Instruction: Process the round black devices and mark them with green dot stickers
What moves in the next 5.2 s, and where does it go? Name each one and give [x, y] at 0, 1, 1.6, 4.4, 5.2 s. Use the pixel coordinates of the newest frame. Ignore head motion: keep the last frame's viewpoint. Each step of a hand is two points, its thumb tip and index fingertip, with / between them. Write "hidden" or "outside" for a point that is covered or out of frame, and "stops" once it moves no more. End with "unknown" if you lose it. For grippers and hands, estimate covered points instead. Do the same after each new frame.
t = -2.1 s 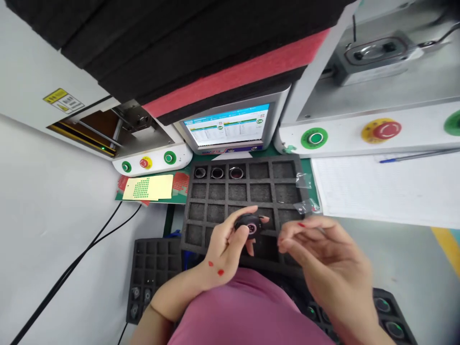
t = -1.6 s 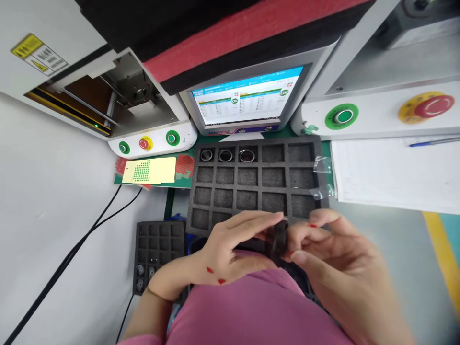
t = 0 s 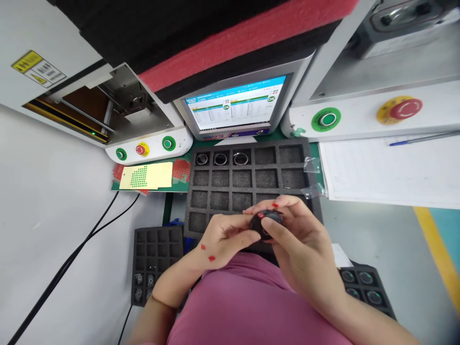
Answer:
round black device: [266, 225] [271, 231] [268, 234] [230, 192] [230, 192]
round black device: hidden hidden hidden [177, 235] [218, 248]
left hand: [268, 244]/[280, 225] [271, 243]/[275, 230] [264, 246]/[271, 236] [166, 236]/[187, 231] [221, 286]/[220, 227]
right hand: [263, 220]/[273, 209] [263, 225]/[288, 211] [268, 233]/[291, 215] [212, 238]/[221, 219] unknown

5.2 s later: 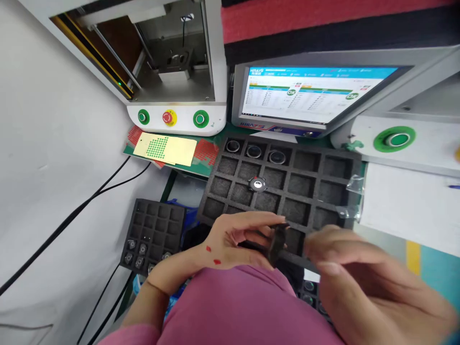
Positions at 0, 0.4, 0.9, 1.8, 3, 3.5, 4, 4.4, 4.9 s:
round black device: [277, 243] [288, 257] [292, 258] [276, 231] [311, 264] [309, 270] [298, 270] [299, 254] [355, 237]
left hand: [276, 286]/[284, 221] [294, 300]/[304, 228] [295, 294]/[303, 228] [275, 246]/[291, 212] [302, 275]/[329, 232] [313, 269]/[324, 284] [298, 247]/[308, 263] [289, 223]/[305, 260] [260, 190]/[256, 178]

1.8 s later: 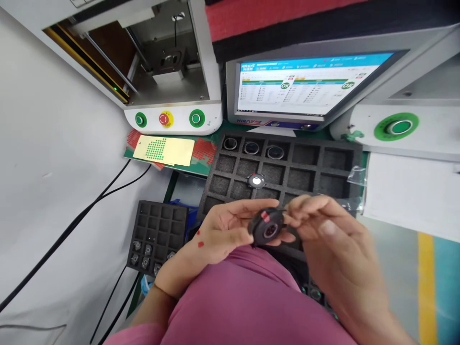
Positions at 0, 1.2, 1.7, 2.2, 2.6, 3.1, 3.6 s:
round black device: [257, 180] [257, 180] [257, 180] [257, 180] [257, 180] [256, 177] [266, 174]
round black device: [267, 226] [301, 258] [298, 264] [289, 264] [293, 249] [352, 229] [355, 222]
left hand: [265, 241]/[283, 207] [295, 269]/[320, 225] [301, 262]/[314, 277] [287, 241]/[301, 257] [281, 218]/[300, 254] [259, 185]/[254, 174] [259, 182]/[263, 175]
right hand: [312, 220]/[298, 219] [307, 251]/[318, 258] [288, 277]/[347, 252] unknown

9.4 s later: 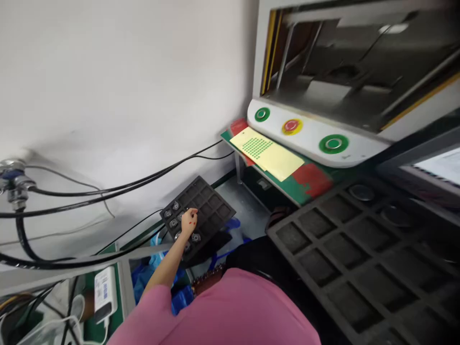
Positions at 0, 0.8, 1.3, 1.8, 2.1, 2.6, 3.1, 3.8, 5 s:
clear protective film: hidden hidden hidden hidden hidden [243, 288] outside outside hidden
left hand: [199, 209]/[197, 208] [197, 237]/[193, 235] [196, 236]/[192, 235] [198, 236]/[194, 235] [196, 241]/[195, 239] [245, 292]/[247, 279] outside outside [197, 219]/[194, 216]

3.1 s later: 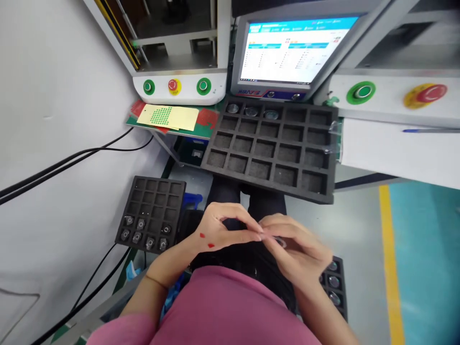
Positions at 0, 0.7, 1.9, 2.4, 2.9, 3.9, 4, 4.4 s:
round black device: [141, 224] hidden hidden hidden hidden [262, 200] [260, 198] [255, 195]
clear protective film: [272, 239] [341, 172] hidden hidden [331, 164] stops
left hand: [265, 241]/[263, 237] [267, 205]/[262, 209] [155, 218]/[153, 218] unknown
right hand: [260, 231]/[261, 237] [337, 166]/[334, 179] unknown

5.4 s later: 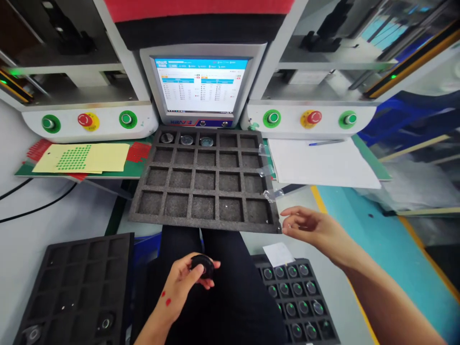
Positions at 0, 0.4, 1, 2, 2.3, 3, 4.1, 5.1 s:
round black device: [202, 266] [224, 242] [188, 296] [171, 248] [182, 251] [185, 252] [158, 268] outside
left hand: [208, 261]/[214, 261] [231, 239]/[234, 238] [186, 294]/[200, 286] [166, 245]/[178, 248] [179, 248]/[189, 253] [182, 247]/[191, 253] [138, 264]/[171, 245] outside/[227, 320]
right hand: [280, 226]/[282, 216] [271, 223]/[279, 211] [244, 248]/[247, 228] [146, 169]/[147, 173] [145, 169]/[149, 172] [146, 169]/[146, 172] [146, 258]/[139, 274] outside

